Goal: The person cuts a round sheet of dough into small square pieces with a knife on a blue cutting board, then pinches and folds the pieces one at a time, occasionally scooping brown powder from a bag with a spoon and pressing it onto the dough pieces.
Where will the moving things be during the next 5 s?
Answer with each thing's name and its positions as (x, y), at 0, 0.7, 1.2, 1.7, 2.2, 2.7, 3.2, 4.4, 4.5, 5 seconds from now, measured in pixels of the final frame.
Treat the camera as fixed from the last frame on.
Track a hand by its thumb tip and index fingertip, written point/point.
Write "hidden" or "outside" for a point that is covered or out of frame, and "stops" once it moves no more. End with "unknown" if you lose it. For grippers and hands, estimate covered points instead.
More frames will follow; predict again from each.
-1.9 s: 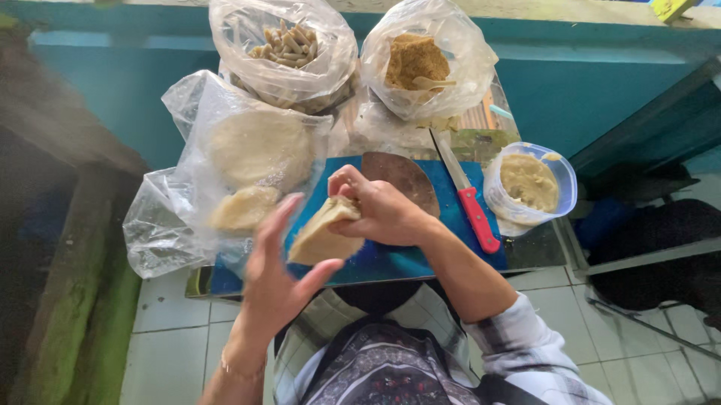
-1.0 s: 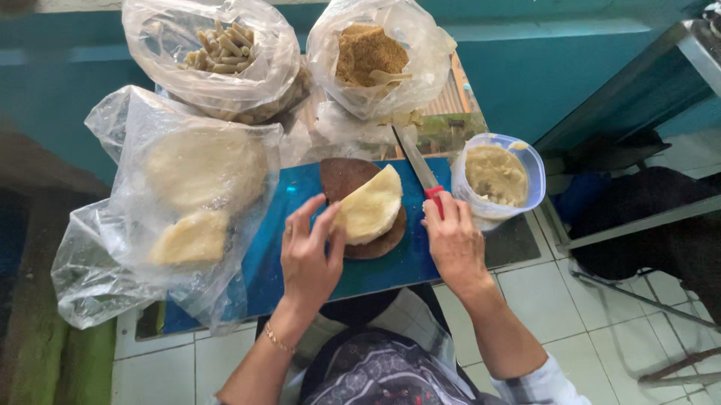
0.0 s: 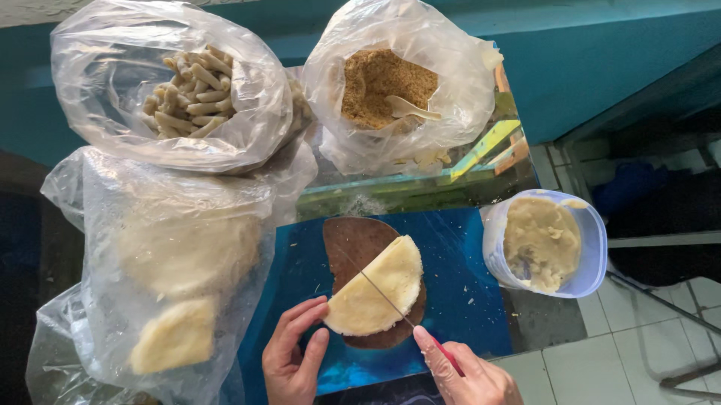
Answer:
red-handled knife: (406, 320) (403, 323) (404, 321) (431, 347) (431, 367) (427, 364) (419, 370) outside outside (411, 365)
stack of pale dough sheets: (377, 290) (377, 292) (378, 290) (406, 306) (396, 293) (394, 291) (392, 288) (391, 315) (392, 315) (380, 303)
left hand: (324, 331)/(323, 309) (323, 335)/(322, 311) (326, 329)/(325, 314) (416, 323)/(442, 307) (416, 318)/(425, 295) (412, 311)/(424, 291) (405, 307)/(418, 285) (405, 315)/(423, 281) (389, 309)/(396, 269) (374, 330)/(339, 293)
right hand: (441, 361)/(419, 334) (443, 370)/(418, 334) (449, 368)/(421, 326) (455, 376)/(423, 331) (453, 383)/(418, 342) (449, 372)/(413, 336) (445, 380)/(410, 342) outside outside (452, 386)/(423, 354)

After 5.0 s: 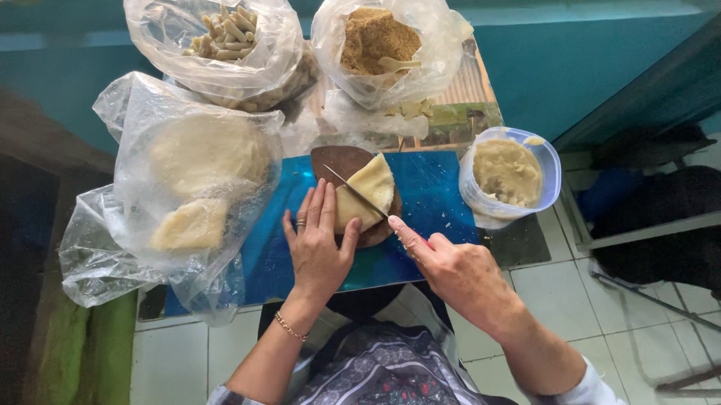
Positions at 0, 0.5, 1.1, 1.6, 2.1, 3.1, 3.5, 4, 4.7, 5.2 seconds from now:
red-handled knife: (383, 215) (380, 216) (396, 228) (455, 280) (433, 195) (430, 146) (373, 194) (334, 202) stops
stack of pale dough sheets: (363, 196) (371, 192) (355, 201) (353, 202) (323, 211) (311, 216) (299, 221) (302, 274) (309, 260) (303, 262)
quarter stack of pale dough sheets: hidden hidden hidden hidden (364, 182) (364, 182) (364, 182) (365, 180) (386, 184) (329, 294)
left hand: (357, 222)/(328, 186) (379, 213)/(376, 172) (389, 189)/(395, 181) (383, 190)/(396, 172) (323, 195)/(295, 178) (310, 217)/(296, 188) (299, 227)/(274, 192) (299, 269)/(298, 233) (303, 258)/(286, 220) (294, 258)/(292, 229)
right hand: (420, 256)/(394, 216) (413, 253)/(388, 219) (425, 259)/(390, 221) (496, 326)/(463, 271) (439, 234)/(435, 199) (422, 177)/(431, 156) (379, 253)/(379, 217) (355, 189)/(356, 150) (384, 189)/(379, 165) (327, 303)/(310, 269)

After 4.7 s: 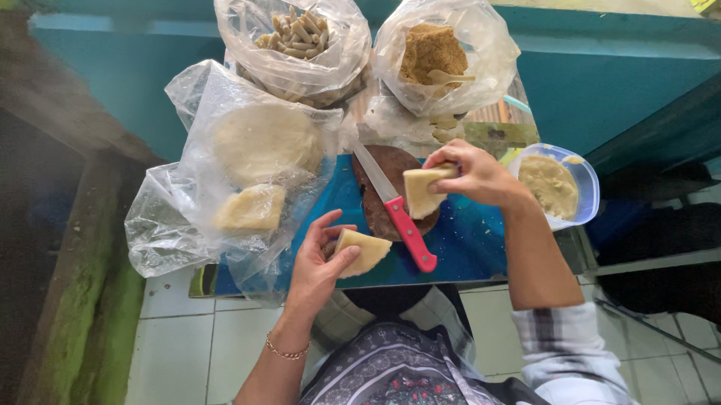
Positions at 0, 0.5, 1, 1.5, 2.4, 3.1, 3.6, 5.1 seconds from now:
red-handled knife: (392, 200) (392, 200) (392, 200) (392, 200) (378, 182) (394, 200) (390, 184) (485, 137)
round brown wooden board: (394, 192) (394, 192) (394, 192) (394, 192) (391, 190) (395, 193) (397, 184) (470, 125)
plastic tub of paste: (552, 188) (552, 188) (552, 188) (552, 188) (552, 188) (548, 201) (544, 218) (544, 218)
stack of pale dough sheets: (362, 252) (357, 253) (356, 261) (358, 267) (351, 269) (373, 268) (376, 263) (372, 257)
quarter stack of pale dough sheets: (426, 190) (371, 288) hidden hidden hidden hidden hidden hidden
left hand: (357, 249)/(342, 213) (350, 249)/(348, 222) (339, 252)/(339, 228) (342, 261)/(340, 232) (346, 266)/(340, 236) (372, 253)/(370, 221) (372, 248)/(378, 233) (366, 246)/(374, 228)
right hand: (434, 192)/(430, 170) (384, 292)/(371, 258) (371, 279)/(372, 248) (371, 285)/(371, 258) (361, 243)/(377, 169) (550, 238)/(553, 231) (382, 239)/(391, 168) (493, 163)/(452, 106)

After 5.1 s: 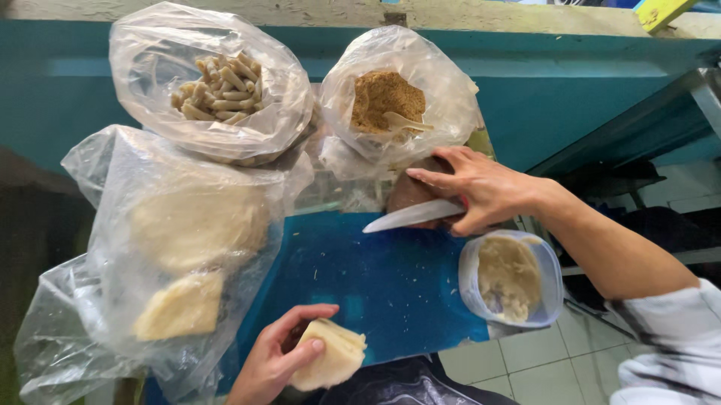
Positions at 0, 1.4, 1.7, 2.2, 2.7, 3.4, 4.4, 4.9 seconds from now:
red-handled knife: (445, 208) (464, 175) stops
round brown wooden board: (428, 194) (448, 177) stops
plastic tub of paste: (510, 279) (510, 279) (507, 240) stops
stack of pale dough sheets: (329, 354) (343, 322) (345, 299) (326, 225) (329, 205) (301, 225) (305, 232) (305, 232)
thin dough wedge: hidden hidden hidden hidden hidden (315, 188) (369, 258) (356, 265)
left hand: (321, 344)/(330, 314) (332, 315)/(329, 281) (342, 285)/(339, 251) (342, 206)/(349, 185) (321, 210)/(309, 175) (323, 268)/(323, 232) (353, 299)/(355, 270) (332, 295)/(337, 271)
right hand: (456, 233)/(408, 171) (518, 346)/(519, 275) (497, 280)/(485, 261) (399, 278)/(391, 257) (332, 199)/(339, 182) (331, 188)/(332, 189) (396, 280)/(381, 274) (307, 223)/(315, 211)

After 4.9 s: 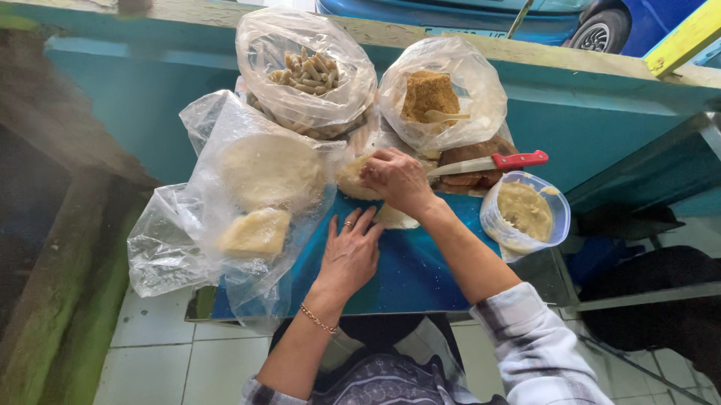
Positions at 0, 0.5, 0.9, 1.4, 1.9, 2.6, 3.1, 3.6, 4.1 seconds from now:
thin dough wedge: hidden hidden (361, 169) (406, 166) (385, 255) (406, 285) (440, 232) (395, 221) (393, 222)
thin dough wedge: hidden hidden hidden hidden hidden (400, 286) (365, 271) stops
left hand: (372, 246)/(379, 226) (365, 224)/(365, 188) (368, 224)/(371, 185) (380, 209)/(382, 196) (382, 264)/(383, 263) (392, 288)/(392, 287) (348, 280)/(354, 275) (350, 275)/(358, 268) (354, 274)/(361, 267)
right hand: (359, 181)/(366, 173) (368, 169)/(368, 161) (376, 161)/(377, 160) (419, 170)/(416, 169) (399, 272)/(405, 259) (418, 270)/(413, 273) (448, 217)/(444, 218) (413, 229)/(414, 219) (409, 234)/(419, 225)

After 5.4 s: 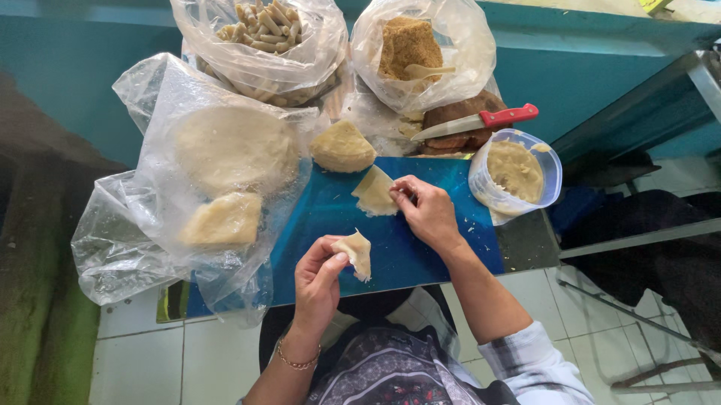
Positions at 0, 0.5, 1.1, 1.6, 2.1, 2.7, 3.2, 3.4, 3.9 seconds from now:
thin dough wedge: (375, 190) (374, 191) (379, 193) (398, 190) stops
thin dough wedge: (356, 253) (356, 254) (357, 254) (369, 244) (402, 226) (397, 203) (398, 204) (405, 219) (403, 230)
left hand: (342, 255)/(349, 251) (342, 256)/(349, 252) (340, 256)/(348, 253) (354, 246)/(363, 239) (385, 228)/(381, 228) (382, 218)/(374, 212) (383, 221)/(382, 213) (380, 220)/(381, 212) (375, 221)/(378, 214)
right hand: (393, 194)/(395, 188) (391, 194)/(394, 189) (395, 194)/(406, 191) (419, 187)/(427, 186) (413, 214)/(412, 210) (407, 197)/(408, 192) (405, 196)/(411, 192) (411, 214)/(415, 206) (410, 217)/(410, 211)

